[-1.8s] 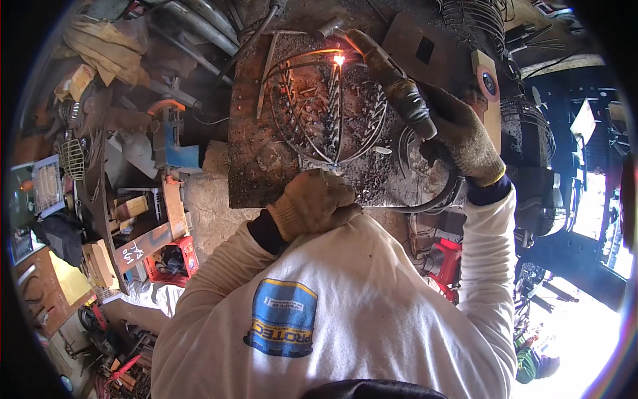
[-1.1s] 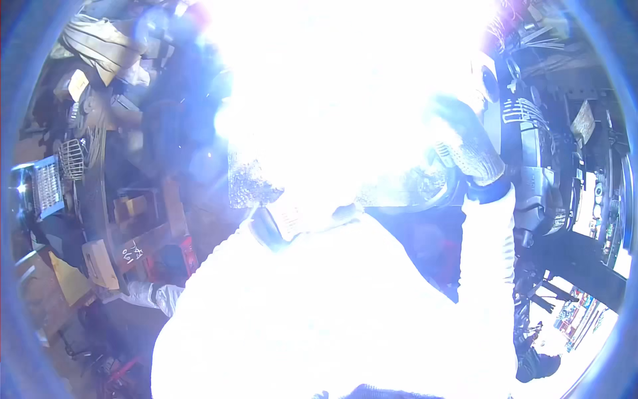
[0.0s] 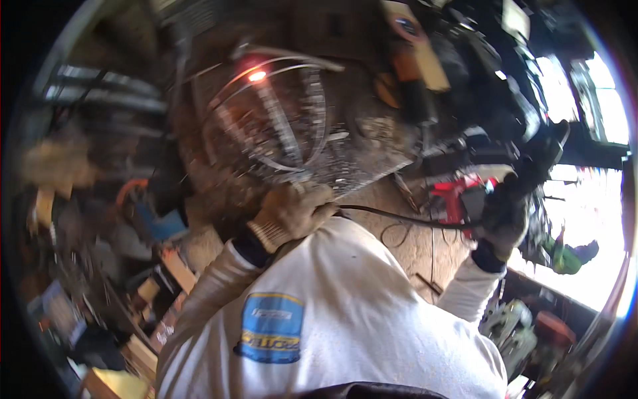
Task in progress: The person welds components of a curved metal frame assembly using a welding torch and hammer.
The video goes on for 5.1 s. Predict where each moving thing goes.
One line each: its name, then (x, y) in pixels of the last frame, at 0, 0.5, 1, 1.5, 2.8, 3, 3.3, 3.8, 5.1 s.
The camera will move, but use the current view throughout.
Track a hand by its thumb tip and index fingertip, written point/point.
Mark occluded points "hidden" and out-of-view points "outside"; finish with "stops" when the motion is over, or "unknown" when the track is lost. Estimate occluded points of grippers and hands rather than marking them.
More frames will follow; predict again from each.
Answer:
welding torch (electrode holder): (528, 172) (549, 162) (524, 146) (497, 150) (507, 146) stops
left hand: (333, 208)/(326, 200) (323, 201)/(319, 196) (332, 201)/(323, 195) (320, 197)/(314, 189) (206, 128)/(197, 134) (206, 128)/(198, 135) (211, 128)/(200, 140) (204, 132)/(194, 142) (203, 156)/(191, 147)
right hand: (521, 190)/(510, 177) (534, 164)/(544, 166) (514, 130)/(520, 134) (512, 138)/(513, 146) (319, 69)/(318, 63) (319, 69)/(316, 62) (319, 70)/(317, 65) (306, 71)/(309, 67) (347, 88)/(346, 73)

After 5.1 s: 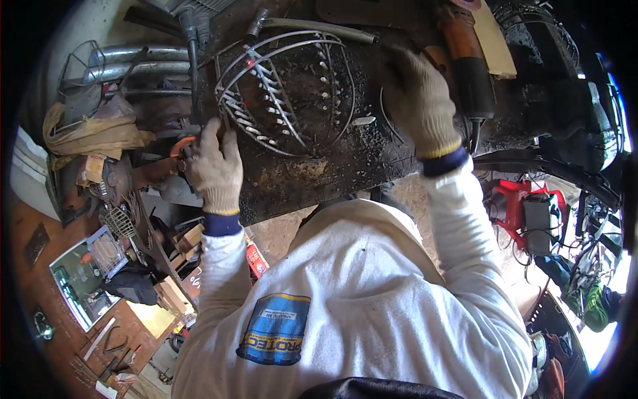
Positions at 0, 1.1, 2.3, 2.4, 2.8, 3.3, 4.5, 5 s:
left hand: (228, 132)/(217, 123) (257, 160)/(251, 148) (273, 159)/(266, 147) (272, 159)/(264, 147) (265, 159)/(259, 150) (258, 166)/(250, 161) (263, 161)/(254, 155) (264, 157)/(257, 153)
right hand: (381, 67)/(383, 48) (365, 158)/(361, 138) (377, 127)/(377, 110) (378, 121)/(378, 104) (369, 125)/(368, 106) (373, 135)/(370, 113) stops

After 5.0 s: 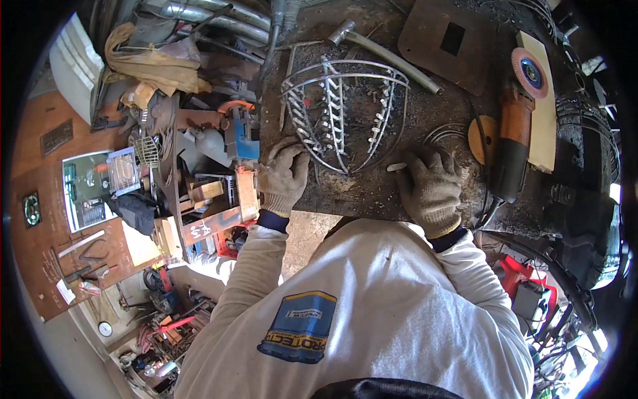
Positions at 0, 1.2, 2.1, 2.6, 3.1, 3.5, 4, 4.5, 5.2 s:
metal-handled hammer: (387, 57) (387, 57) (387, 57) (387, 57) (387, 57) (387, 57) (387, 57) (387, 57) (384, 44)
left hand: (304, 154)/(300, 148) (309, 150)/(305, 144) (307, 152)/(305, 146) (288, 131)/(282, 120) (281, 109)/(277, 94) (279, 117)/(274, 98) (291, 123)/(284, 107) (294, 120)/(285, 101) (296, 118)/(287, 98)
right hand: (404, 173)/(409, 154) (410, 169)/(415, 154) (423, 106)/(427, 96) (409, 89)/(413, 80) (405, 89)/(410, 78) (405, 99)/(412, 89) (419, 105)/(426, 96) (411, 91)/(418, 81) (391, 41)/(396, 36)

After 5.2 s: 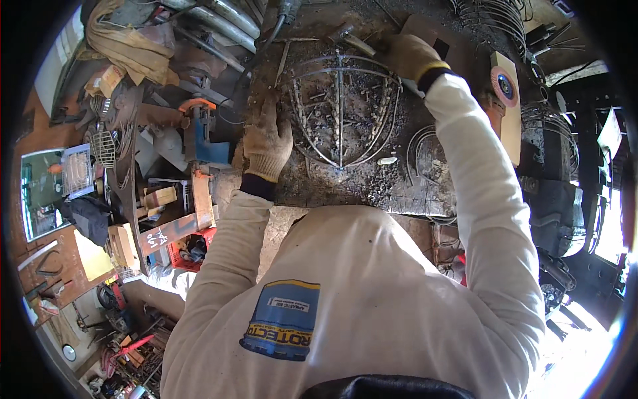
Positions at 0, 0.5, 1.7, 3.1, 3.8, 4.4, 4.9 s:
metal-handled hammer: (371, 51) (369, 33) (442, 155) (427, 175) stops
left hand: (280, 114)/(273, 92) (284, 114)/(272, 89) (284, 107)/(283, 95) (297, 94)/(314, 87) (304, 88)/(321, 93) (301, 89)/(320, 89) (296, 83)/(311, 83)
right hand: (378, 49)/(381, 45) (374, 42)/(383, 34) (435, 164)/(446, 158) (290, 182)/(291, 172) (286, 177)/(286, 165) stops

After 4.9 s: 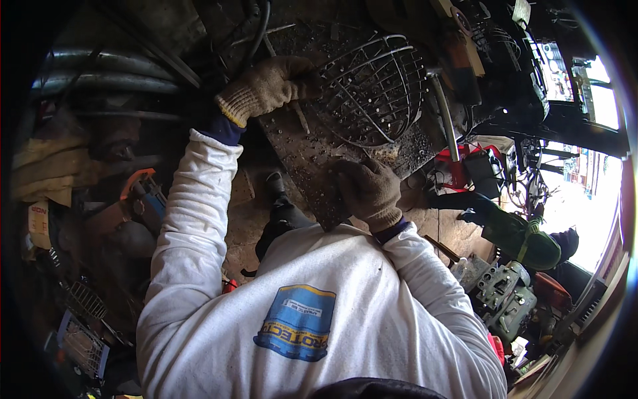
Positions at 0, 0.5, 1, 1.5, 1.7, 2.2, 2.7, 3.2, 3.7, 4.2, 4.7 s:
welding torch (electrode holder): hidden hidden (524, 128) (524, 128) (524, 128) (524, 128) (524, 128) (519, 121) (542, 146) (520, 164) (495, 187)
curved metal wire frame: (371, 92) (369, 91) (390, 81) stops
left hand: (298, 78)/(318, 71) (289, 76)/(308, 64) (282, 60)/(280, 53) (261, 95)/(256, 87) (294, 142)/(290, 132) (358, 177)/(356, 170) (344, 176)/(343, 170) (342, 172)/(338, 166) (350, 174)/(348, 166) (493, 199)/(489, 180) (474, 219)/(478, 199)
right hand: (343, 173)/(339, 163) (341, 174)/(340, 164) (343, 176)/(343, 163) (428, 150)/(435, 137) (455, 138)/(459, 129) (461, 119)/(460, 111) (499, 116)/(509, 117) (503, 116)/(503, 121) (525, 131)/(522, 134) (506, 196)/(497, 178) (477, 204)/(480, 175)

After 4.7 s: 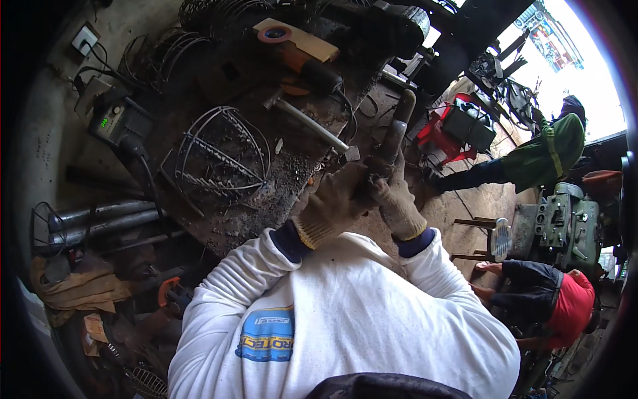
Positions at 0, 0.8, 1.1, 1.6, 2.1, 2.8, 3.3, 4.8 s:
welding torch (electrode holder): (390, 145) (324, 123) (350, 117) (419, 143) (427, 144) (429, 133) (410, 149) (395, 165)
thin welding electrode rod: hidden hidden hidden hidden hidden (352, 86) (327, 94) (277, 113)
left hand: (381, 195)/(373, 172) (332, 214)/(333, 195) (312, 188)/(310, 176) (323, 69)/(326, 69) (364, 99)/(364, 102) (247, 21)/(259, 15) (186, 64)/(202, 55) (162, 135)/(166, 122)
right hand: (370, 180)/(387, 143) (330, 173)/(336, 125) (346, 163)/(350, 114) (410, 171)/(412, 147) (418, 171)/(422, 149) (424, 168)/(414, 142) (407, 198)/(392, 173) (387, 217)/(381, 180)

